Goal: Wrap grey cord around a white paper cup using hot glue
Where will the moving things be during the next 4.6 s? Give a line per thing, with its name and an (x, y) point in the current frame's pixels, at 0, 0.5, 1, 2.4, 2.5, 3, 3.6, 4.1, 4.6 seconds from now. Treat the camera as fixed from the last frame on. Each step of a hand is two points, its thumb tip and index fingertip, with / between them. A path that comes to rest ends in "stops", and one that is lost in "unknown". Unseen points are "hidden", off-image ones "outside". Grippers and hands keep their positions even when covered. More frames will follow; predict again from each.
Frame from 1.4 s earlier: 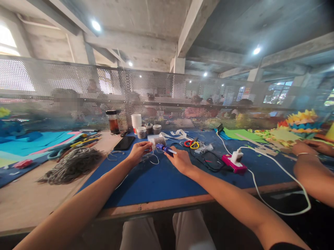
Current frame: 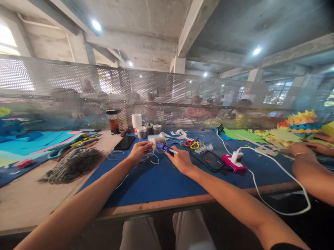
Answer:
white paper cup wrapped in grey cord: (157, 141) (157, 143) (158, 145) (151, 137) (151, 137) (155, 139) (158, 140) stops
blue hot glue gun: (164, 148) (166, 147) (168, 146) (168, 154) (167, 156) stops
left hand: (153, 143)/(154, 144) (155, 145)/(155, 146) (157, 147)/(157, 147) (145, 139)/(144, 139) (145, 139)/(145, 139) (149, 140)/(149, 140) (154, 142)/(154, 142) stops
right hand: (167, 153)/(171, 151) (168, 152)/(172, 150) (168, 151)/(173, 149) (173, 157)/(172, 152) (173, 159)/(173, 154) (165, 149)/(163, 142) (164, 146)/(163, 145) stops

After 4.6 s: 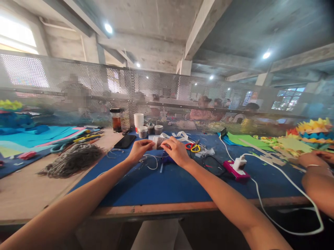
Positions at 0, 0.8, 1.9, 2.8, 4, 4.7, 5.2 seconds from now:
white paper cup wrapped in grey cord: (159, 142) (162, 143) (164, 145) (165, 146) (166, 146) (163, 144) (161, 143)
left hand: (155, 144)/(155, 144) (158, 146)/(158, 148) (159, 148)/(159, 150) (160, 149)/(161, 151) (159, 149)/(160, 150) (153, 142)/(155, 142) (153, 142)/(154, 143)
right hand: (163, 146)/(163, 145) (164, 143)/(163, 142) (166, 141)/(167, 141) (167, 141)/(168, 142) (169, 139)/(169, 141) (163, 147)/(165, 138) (163, 147)/(163, 139)

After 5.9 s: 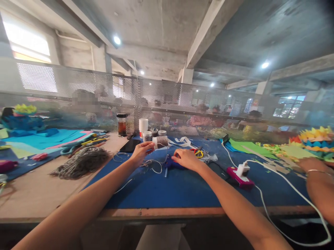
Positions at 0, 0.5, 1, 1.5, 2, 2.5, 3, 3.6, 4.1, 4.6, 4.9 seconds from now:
blue hot glue gun: (171, 162) (171, 163) (179, 154) (169, 145) stops
left hand: (155, 144)/(155, 144) (154, 145)/(154, 145) (157, 150)/(156, 149) (157, 152)/(156, 151) (158, 151)/(157, 150) (161, 145)/(161, 145) stops
right hand: (172, 158)/(175, 157) (178, 167)/(174, 160) (182, 162)/(181, 155) (166, 149)/(166, 148) (166, 150)/(167, 147) (168, 146)/(168, 145) (169, 147)/(169, 148) stops

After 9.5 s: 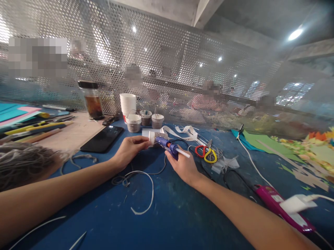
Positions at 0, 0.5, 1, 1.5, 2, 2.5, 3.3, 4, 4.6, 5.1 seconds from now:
blue hot glue gun: (169, 146) (169, 146) (168, 147) (168, 146) (167, 148) (167, 148) (166, 149) (168, 148) (174, 158) (172, 161)
right hand: (168, 152)/(170, 149) (168, 153)/(170, 149) (168, 153)/(170, 151) (168, 153)/(170, 150) (168, 154)/(170, 152) (168, 155)/(170, 154) (168, 156)/(170, 155) (171, 158)/(171, 147) (182, 168)/(180, 158) (177, 157)/(176, 149)

